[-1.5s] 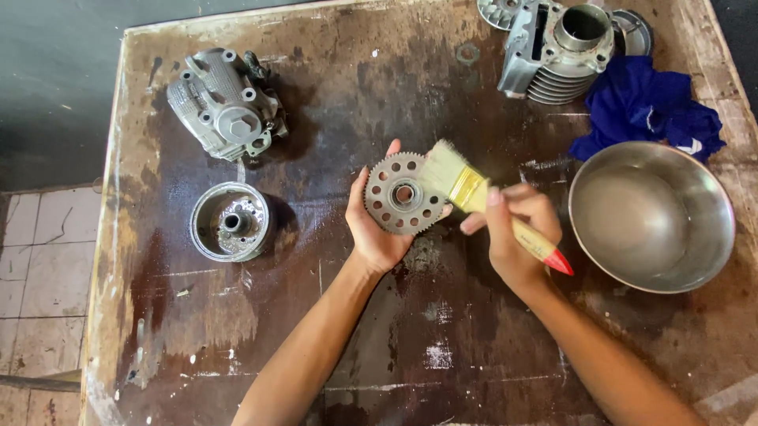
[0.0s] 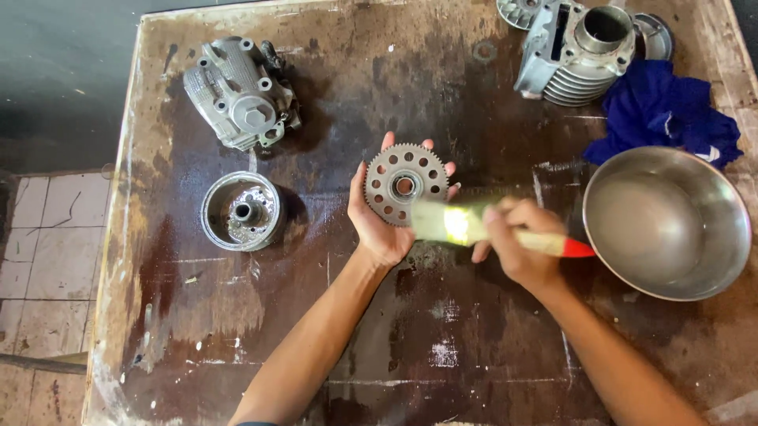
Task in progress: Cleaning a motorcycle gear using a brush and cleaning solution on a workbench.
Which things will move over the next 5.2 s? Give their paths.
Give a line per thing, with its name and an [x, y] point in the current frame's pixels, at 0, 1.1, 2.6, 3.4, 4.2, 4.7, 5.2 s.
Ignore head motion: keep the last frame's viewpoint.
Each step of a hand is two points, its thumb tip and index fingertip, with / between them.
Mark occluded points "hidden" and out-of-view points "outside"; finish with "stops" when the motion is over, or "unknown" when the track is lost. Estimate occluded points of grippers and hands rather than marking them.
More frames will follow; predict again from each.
perforated metal gear: [405, 186] [428, 196] [415, 192] [413, 188] [426, 199] [434, 205] [439, 205]
paintbrush with red-tipped handle: [497, 233] [475, 243] [504, 214] [518, 217] [504, 210] [491, 223] [479, 241]
left hand: [361, 163]/[393, 126] [388, 165]/[427, 136] [373, 163]/[403, 130] [370, 164]/[399, 129] [390, 164]/[427, 139] [400, 171]/[436, 145] [401, 170]/[439, 143]
right hand: [498, 208]/[510, 225] [475, 222]/[488, 229] [493, 205]/[504, 216] [504, 203]/[516, 219] [493, 201]/[503, 212] [481, 205]/[492, 218] [477, 219]/[490, 230]

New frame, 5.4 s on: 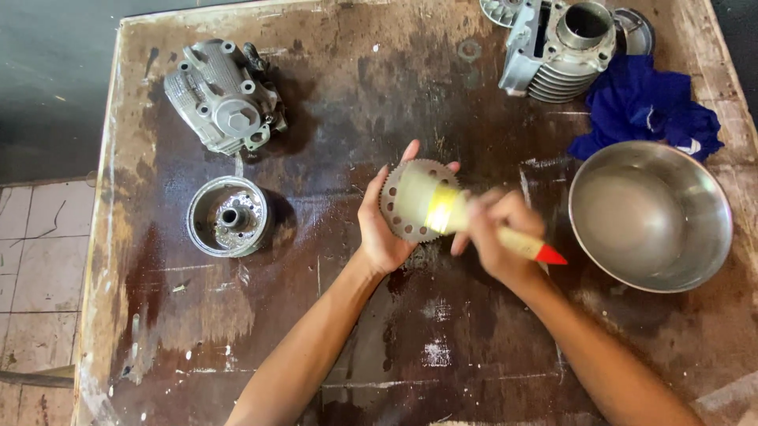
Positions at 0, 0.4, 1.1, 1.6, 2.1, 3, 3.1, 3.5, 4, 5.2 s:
perforated metal gear: [419, 200] [406, 195] [400, 190] [406, 190] [408, 193] [411, 193] [406, 186] [401, 186] [409, 176] [433, 192]
paintbrush with red-tipped handle: [476, 224] [498, 212] [487, 217] [494, 203] [499, 203] [477, 225] [477, 234] [509, 225] [500, 214] outside
left hand: [385, 168]/[420, 140] [364, 166]/[400, 135] [358, 164]/[389, 133] [361, 165]/[394, 134] [362, 164]/[400, 133] [372, 160]/[411, 135] [359, 161]/[409, 138] [373, 168]/[404, 166] [352, 160]/[413, 151] [379, 157]/[432, 139]
right hand: [477, 203]/[489, 215] [490, 197]/[499, 211] [488, 201]/[499, 214] [492, 194]/[504, 204] [486, 190]/[493, 203] [481, 205]/[488, 214] [473, 212]/[481, 221] [521, 211]/[535, 215] [505, 204]/[521, 209] [703, 143]/[726, 172]

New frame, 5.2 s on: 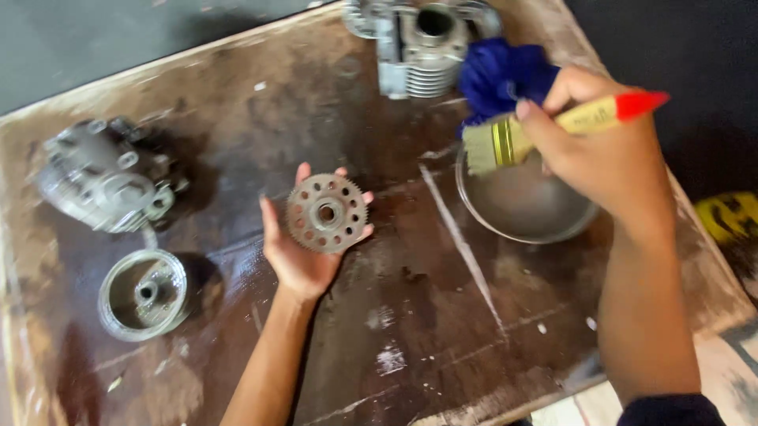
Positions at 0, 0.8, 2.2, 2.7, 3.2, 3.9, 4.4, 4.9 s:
perforated metal gear: [327, 213] [327, 216] [310, 211] [297, 211] [300, 215] [311, 221] [333, 221] [315, 211]
paintbrush with red-tipped handle: [559, 127] [470, 123] [361, 210] [392, 188] [392, 194] [386, 211] [365, 249] [362, 251]
left hand: [260, 196]/[310, 164] [255, 200]/[311, 161] [258, 200]/[283, 158] [242, 208]/[262, 165] [242, 206]/[267, 161] [252, 205]/[283, 165] [279, 201]/[324, 167] [250, 204]/[294, 161]
right hand: [515, 112]/[538, 131] [457, 93]/[465, 103] [345, 195]/[359, 211] [381, 171]/[389, 185] [375, 181]/[389, 197] [367, 197]/[381, 215] [345, 246]/[362, 253] [346, 249]/[355, 257]

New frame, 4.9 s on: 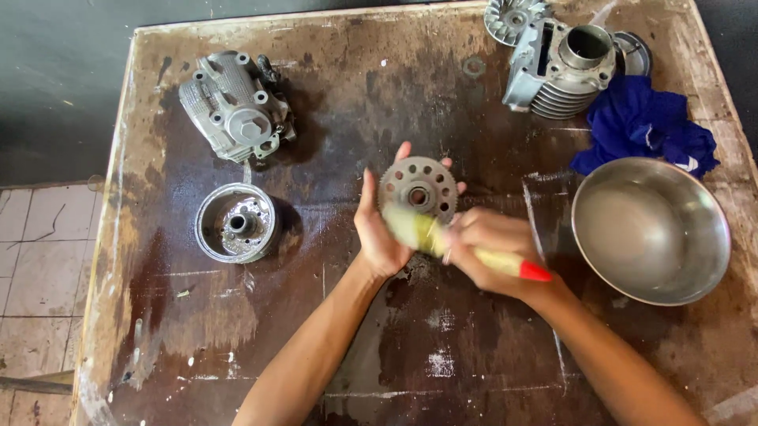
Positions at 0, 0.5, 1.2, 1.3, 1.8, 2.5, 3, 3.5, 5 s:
perforated metal gear: [418, 195] [394, 187] [419, 204] [423, 211] [424, 210] [422, 206] [409, 194] [402, 194] [424, 208]
paintbrush with red-tipped handle: [462, 247] [490, 231] [471, 234] [481, 217] [482, 231] [469, 232] [480, 221] [506, 205] [472, 248]
left hand: [365, 169]/[414, 142] [347, 169]/[377, 136] [380, 172]/[421, 149] [384, 174]/[430, 160] [383, 175]/[427, 152] [383, 174]/[424, 152] [362, 170]/[398, 140] [353, 173]/[383, 141] [390, 177]/[428, 154]
right hand: [446, 240]/[453, 250] [479, 206]/[486, 224] [461, 224]/[464, 236] [470, 207]/[476, 216] [471, 216]/[473, 231] [456, 225]/[457, 244] [472, 206]/[476, 221] [503, 188]/[503, 202] [455, 236]/[468, 248]

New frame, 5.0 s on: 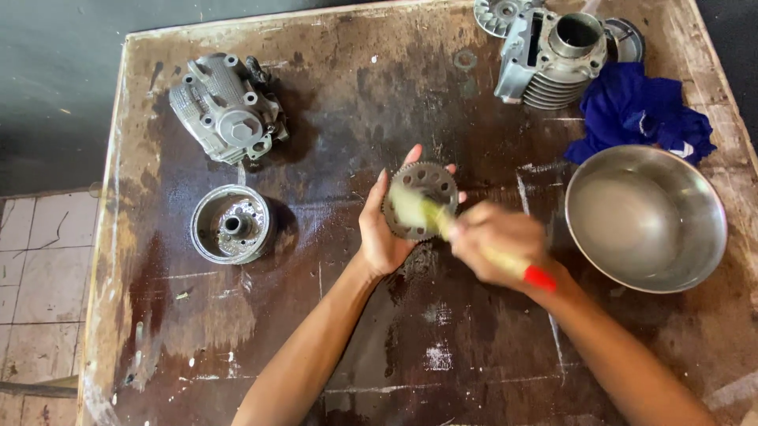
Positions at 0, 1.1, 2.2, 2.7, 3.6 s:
perforated metal gear: [420, 201] [419, 201] [399, 191] [397, 192] [385, 190]
paintbrush with red-tipped handle: [469, 239] [469, 235] [493, 216] [475, 238] [494, 202]
left hand: [383, 172]/[422, 146] [378, 172]/[412, 142] [350, 169]/[380, 135] [353, 172]/[383, 140] [338, 178]/[361, 144]
right hand: [451, 228]/[464, 239] [451, 233]/[458, 238] [479, 195]/[484, 213] [458, 227]/[470, 238] [491, 181]/[500, 196]

